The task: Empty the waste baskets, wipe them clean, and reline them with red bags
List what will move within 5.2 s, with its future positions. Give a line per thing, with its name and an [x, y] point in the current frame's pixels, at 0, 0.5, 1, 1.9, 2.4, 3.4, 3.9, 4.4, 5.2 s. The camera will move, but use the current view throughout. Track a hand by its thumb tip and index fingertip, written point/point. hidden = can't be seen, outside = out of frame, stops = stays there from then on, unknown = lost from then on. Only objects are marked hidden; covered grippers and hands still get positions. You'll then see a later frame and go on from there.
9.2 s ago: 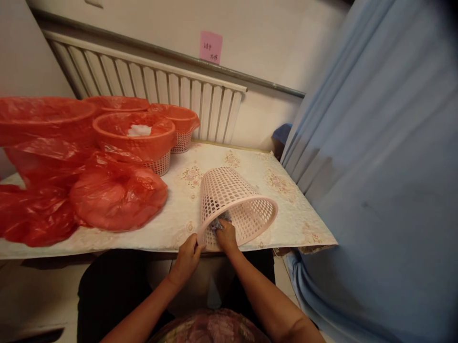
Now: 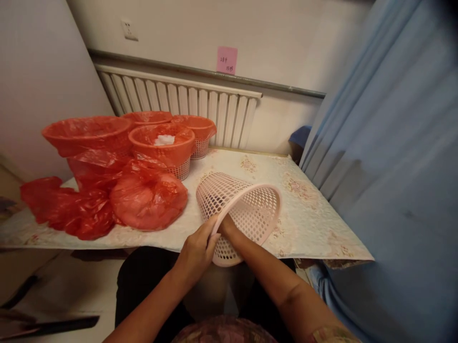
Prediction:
pale pink mesh waste basket: [236, 212] [243, 211] [243, 213] [241, 213] [238, 215] [237, 214] [235, 213] [233, 212] [227, 213]
gray speckled cleaning cloth: hidden hidden hidden [321, 224] [243, 210] [285, 214] [241, 202] [278, 222] [249, 203]
left hand: [217, 234]/[220, 217] [234, 236]/[242, 219] [230, 239]/[237, 222] [233, 229]/[239, 214] [222, 232]/[225, 230] [205, 239]/[206, 224] [221, 213]/[228, 199] [206, 224]/[213, 206] [205, 220]/[215, 202]

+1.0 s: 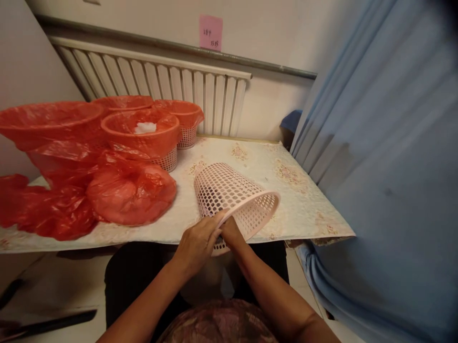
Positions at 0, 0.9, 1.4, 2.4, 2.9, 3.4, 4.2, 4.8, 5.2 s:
pale pink mesh waste basket: [231, 202] [229, 202] [227, 204] [226, 203] [223, 202] [222, 202] [216, 203] stops
gray speckled cleaning cloth: hidden [309, 207] [230, 199] [274, 200] [229, 191] [268, 208] [237, 191] [254, 222] [257, 196]
left hand: [219, 229]/[226, 211] [222, 219]/[228, 203] [211, 222]/[215, 220] [193, 230]/[194, 215] [209, 203]/[216, 188] [194, 216]/[200, 197] [193, 211]/[202, 192] [179, 217]/[179, 202] [185, 213]/[187, 197]
right hand: [210, 224]/[209, 220] [327, 207]/[339, 197] [231, 214]/[215, 202] [268, 197]/[272, 194] [240, 193]/[230, 188] [262, 206]/[268, 203] [244, 195]/[237, 188] [252, 215]/[256, 212] [252, 195]/[256, 188]

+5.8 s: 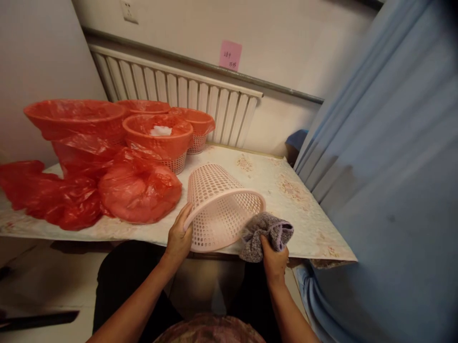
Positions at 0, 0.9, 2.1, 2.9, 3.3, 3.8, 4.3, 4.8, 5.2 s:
pale pink mesh waste basket: [222, 207] [231, 208] [234, 209] [233, 208] [231, 208] [236, 210] [244, 214] [243, 213] [232, 209]
gray speckled cleaning cloth: [263, 235] [209, 233] [243, 218] [211, 250] [213, 245] [216, 238] [220, 235] [213, 235] [233, 231]
left hand: [190, 223]/[192, 203] [197, 236]/[201, 208] [201, 240]/[205, 212] [200, 239]/[200, 214] [201, 241]/[197, 220] [204, 244]/[205, 227] [209, 235]/[206, 222] [205, 231]/[202, 234] [195, 217]/[192, 221]
right hand: [261, 234]/[265, 231] [213, 236]/[206, 227] [248, 200]/[241, 194] [206, 235]/[203, 231] unknown

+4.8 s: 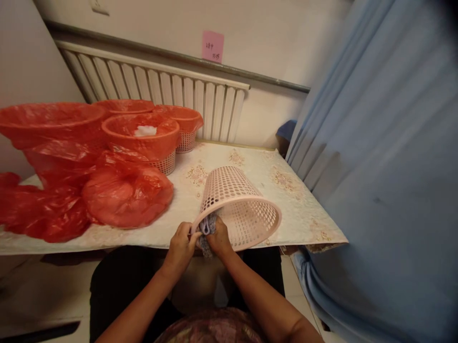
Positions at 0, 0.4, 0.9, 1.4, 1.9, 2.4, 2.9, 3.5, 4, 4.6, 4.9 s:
pale pink mesh waste basket: [235, 209] [223, 206] [229, 203] [225, 200] [233, 196] [235, 196] [233, 196] [237, 201] [229, 203] [222, 201] [228, 196]
gray speckled cleaning cloth: [207, 232] [226, 227] [293, 203] [250, 222] [271, 193] [225, 183] [267, 192] [223, 185] [265, 200] [259, 202] [232, 194]
left hand: [197, 230]/[194, 233] [186, 217]/[182, 221] [191, 192]/[192, 187] [225, 190]/[230, 187] [215, 193]/[218, 198] [208, 193]/[212, 196] [210, 197]/[212, 206] [204, 211]/[210, 215] [207, 226]/[212, 228] [221, 184]/[227, 186] [221, 200]/[228, 191]
right hand: [205, 229]/[204, 222] [237, 237]/[230, 235] [292, 208]/[298, 202] [243, 223]/[240, 219] [258, 199]/[260, 194] [217, 203]/[210, 194] [264, 200]/[259, 191] [214, 208]/[207, 196] [266, 197]/[262, 190] [256, 216]/[249, 208] [226, 209]/[220, 203]

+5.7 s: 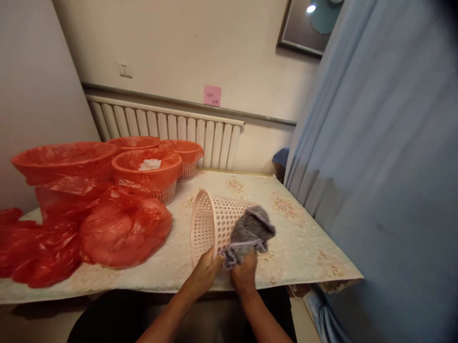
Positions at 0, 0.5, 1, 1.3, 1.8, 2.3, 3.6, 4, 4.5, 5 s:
pale pink mesh waste basket: [225, 228] [226, 231] [228, 235] [226, 238] [229, 237] [227, 237] stops
gray speckled cleaning cloth: [248, 235] [248, 233] [255, 236] [258, 240] [234, 232] [252, 228] [248, 228] [293, 211] [244, 225] [243, 228]
left hand: [224, 252]/[232, 245] [222, 257]/[228, 251] [224, 241]/[228, 236] [220, 225]/[227, 224] [218, 237]/[224, 242] [219, 244]/[226, 241] [216, 247]/[224, 244] [218, 244]/[224, 238] [217, 246]/[224, 242] [214, 243]/[222, 239]
right hand: [238, 252]/[233, 245] [248, 221]/[244, 215] [259, 227]/[260, 221] [254, 243]/[257, 231] [224, 224]/[221, 219] [254, 208]/[255, 203] [242, 202]/[241, 204] [309, 188]/[308, 183] [243, 217]/[240, 218] [234, 224]/[224, 209]

